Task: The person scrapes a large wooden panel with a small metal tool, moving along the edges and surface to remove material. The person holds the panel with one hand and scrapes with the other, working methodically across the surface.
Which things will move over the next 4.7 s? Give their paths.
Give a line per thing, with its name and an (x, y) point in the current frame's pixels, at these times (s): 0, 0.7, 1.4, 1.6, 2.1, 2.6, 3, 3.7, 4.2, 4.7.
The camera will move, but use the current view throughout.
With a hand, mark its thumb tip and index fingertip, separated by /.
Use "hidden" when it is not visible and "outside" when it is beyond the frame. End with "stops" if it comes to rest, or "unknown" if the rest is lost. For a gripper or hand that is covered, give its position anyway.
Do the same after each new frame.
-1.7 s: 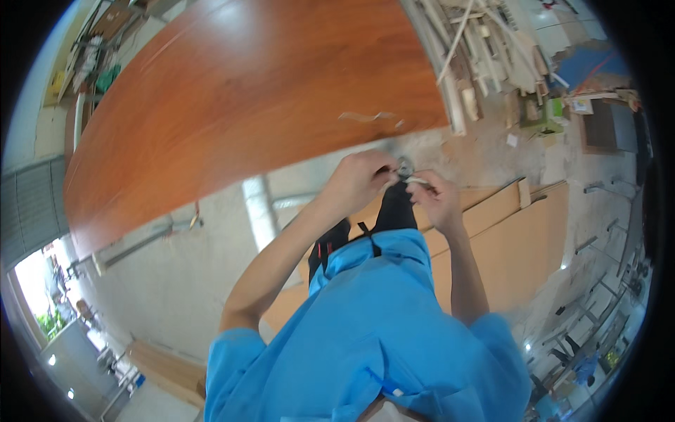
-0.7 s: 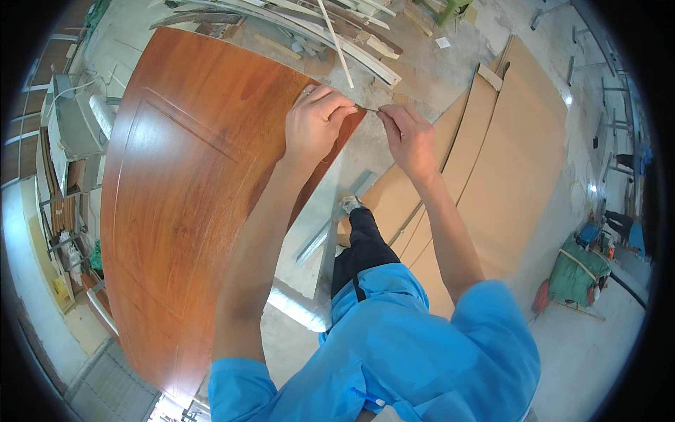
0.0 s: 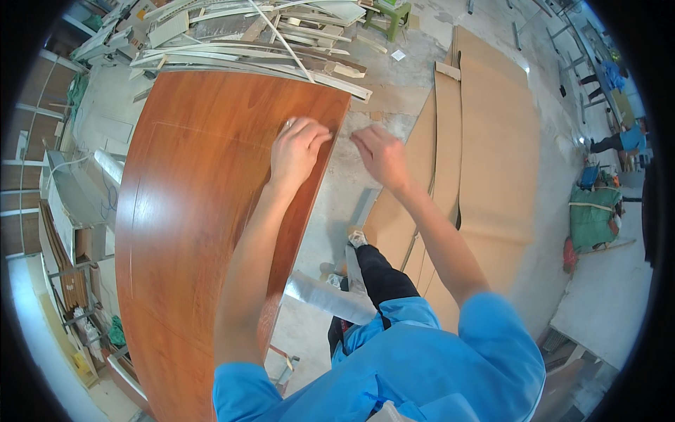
flat metal scraper with white-wrapped grip: hidden hidden hidden hidden hidden hidden hidden hidden (349, 85) (343, 98)
small thin metal blade: (342, 135) (348, 100) (339, 137) (327, 167) (297, 249) (348, 107) (341, 112) (293, 277) hidden hidden
left hand: (325, 135)/(323, 132) (335, 97)/(333, 94) (324, 134)/(325, 130) (311, 162)/(312, 159) (283, 247)/(284, 247) (334, 104)/(334, 101) (330, 113)/(330, 111) (281, 272)/(285, 268) (205, 344)/(192, 340) (215, 376)/(207, 375)
right hand: (355, 140)/(356, 136) (360, 108)/(361, 104) (354, 153)/(351, 147) (343, 180)/(339, 175) (312, 255)/(312, 254) (357, 115)/(353, 107) (358, 122)/(348, 116) (310, 281)/(298, 269) (357, 99)/(353, 89) (349, 129)/(339, 109)

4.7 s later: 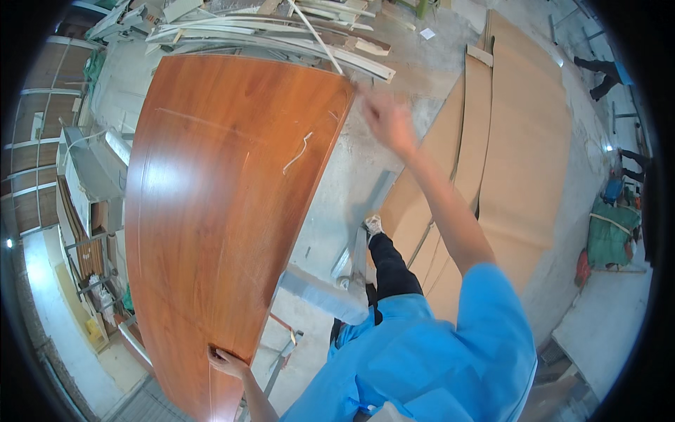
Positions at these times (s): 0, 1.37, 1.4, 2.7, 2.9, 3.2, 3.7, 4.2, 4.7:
flat metal scraper with white-wrapped grip: (353, 83) (355, 72) (353, 71) (364, 62) (341, 100) (341, 122) (313, 192) (272, 258) (277, 269)
left hand: (215, 350)/(208, 348) (216, 348)/(209, 348) (216, 349)/(208, 348) (216, 349)/(209, 347) (217, 350)/(209, 348) (218, 348)/(209, 347) (220, 344)/(210, 342) (224, 350)/(215, 346) (221, 377)/(217, 377)
right hand: (359, 117)/(348, 95) (351, 106)/(342, 89) (353, 104)/(343, 86) (367, 88)/(362, 73) (350, 135)/(340, 118) (340, 163)/(324, 143) (328, 206)/(310, 192) (298, 259)/(281, 254) (293, 275)/(281, 266)

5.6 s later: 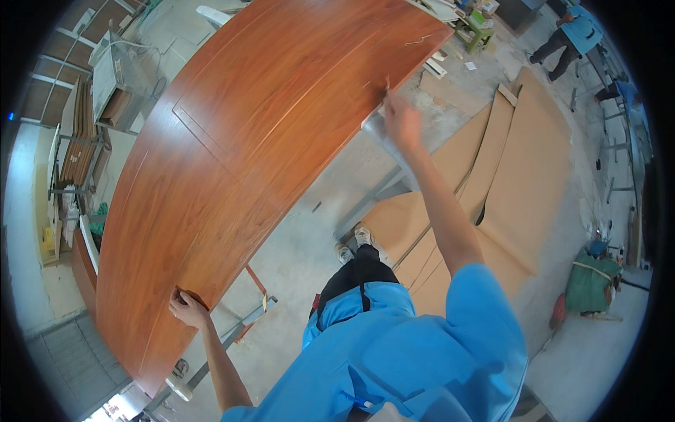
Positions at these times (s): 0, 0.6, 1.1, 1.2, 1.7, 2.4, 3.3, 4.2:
flat metal scraper with white-wrapped grip: (387, 90) (336, 145) (304, 198) (258, 234) (246, 247) (282, 202) (222, 288) (190, 328)
left hand: (180, 293)/(175, 291) (181, 294)/(177, 293) (189, 287)/(187, 288) (184, 290)/(185, 291) (155, 332)/(156, 334) (156, 329)/(154, 327) (159, 329)/(159, 330) (144, 360)/(142, 358)
right hand: (381, 115)/(377, 96) (341, 171)/(333, 150) (311, 208)/(303, 196) (281, 243)/(269, 232) (268, 261)/(255, 247) (279, 225)/(274, 216) (228, 295)/(220, 285) (208, 337)/(195, 330)

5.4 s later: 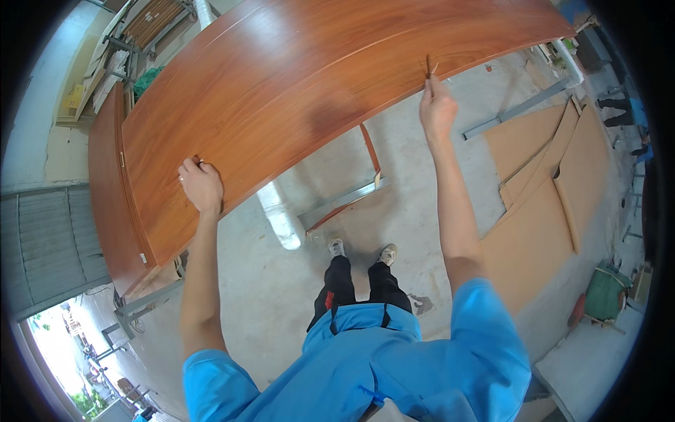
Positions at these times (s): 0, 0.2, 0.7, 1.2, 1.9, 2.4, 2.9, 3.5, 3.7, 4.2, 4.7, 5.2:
flat metal scraper with white-wrapped grip: (429, 68) (316, 136) (312, 139) (293, 158) (367, 153) (393, 239) (363, 159) (266, 177) (341, 131) (325, 133) (278, 165) (239, 195)
small thin metal blade: (199, 161) (203, 160) (220, 147) hidden hidden hidden hidden hidden hidden hidden hidden hidden
left hand: (203, 164)/(196, 161) (205, 162)/(198, 158) (226, 156)/(218, 148) (218, 164)/(213, 156) (157, 227)/(173, 222) (161, 219)/(183, 216) (167, 218)/(186, 216) (156, 227)/(173, 226) (155, 227)/(172, 224) (156, 241)/(176, 241) (170, 272)/(183, 277) (168, 275)/(180, 278)
right hand: (414, 96)/(415, 79) (326, 154)/(319, 133) (324, 158)/(318, 142) (305, 174)/(302, 152) (351, 173)/(356, 165) (376, 248)/(382, 239) (355, 178)/(365, 168) (278, 202)/(269, 178) (332, 154)/(334, 132) (308, 169)/(303, 151) (270, 192)/(270, 173) (238, 220)/(230, 203)

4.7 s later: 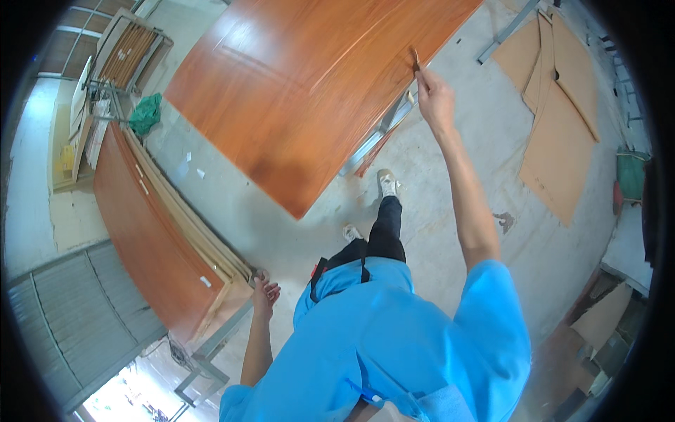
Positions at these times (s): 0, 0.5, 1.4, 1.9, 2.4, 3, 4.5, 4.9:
flat metal scraper with white-wrapped grip: (417, 60) (384, 96) (347, 138) (450, 140) (527, 145) (535, 45) hidden outside
small thin metal blade: hidden hidden hidden hidden (416, 53) outside hidden hidden
left hand: (255, 278)/(269, 280) (254, 283)/(267, 283) (259, 282)/(271, 282) (283, 182)/(279, 165) (404, 66)/(411, 51) (478, 1)/outside outside outside
right hand: (409, 91)/(409, 70) (380, 133)/(373, 110) (347, 168)/(338, 141) (439, 157)/(437, 153) (518, 146)/(516, 147) (532, 48)/(531, 50) outside outside

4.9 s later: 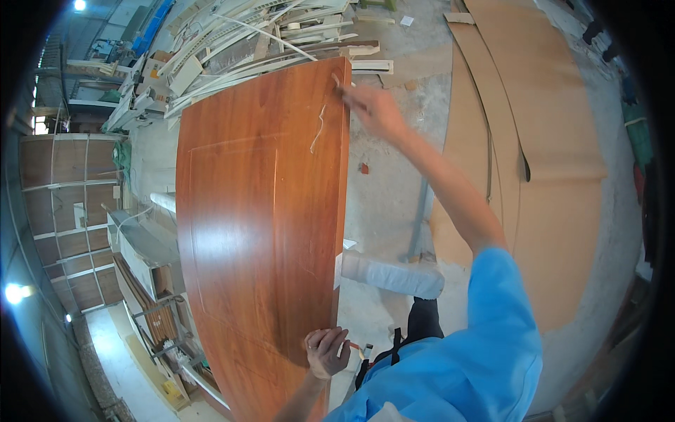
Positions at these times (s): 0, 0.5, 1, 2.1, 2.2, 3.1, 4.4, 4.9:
flat metal scraper with white-wrapped grip: (339, 84) (344, 59) (328, 163) (329, 152) (332, 184) (335, 196) (343, 224) (331, 264)
right hand: (348, 106)/(341, 91) (350, 75)/(346, 66) (354, 179)/(333, 167) (347, 163)/(319, 146) (350, 177)/(322, 163) (360, 203)/(338, 192) (353, 231)/(336, 224) (350, 281)/(336, 272)

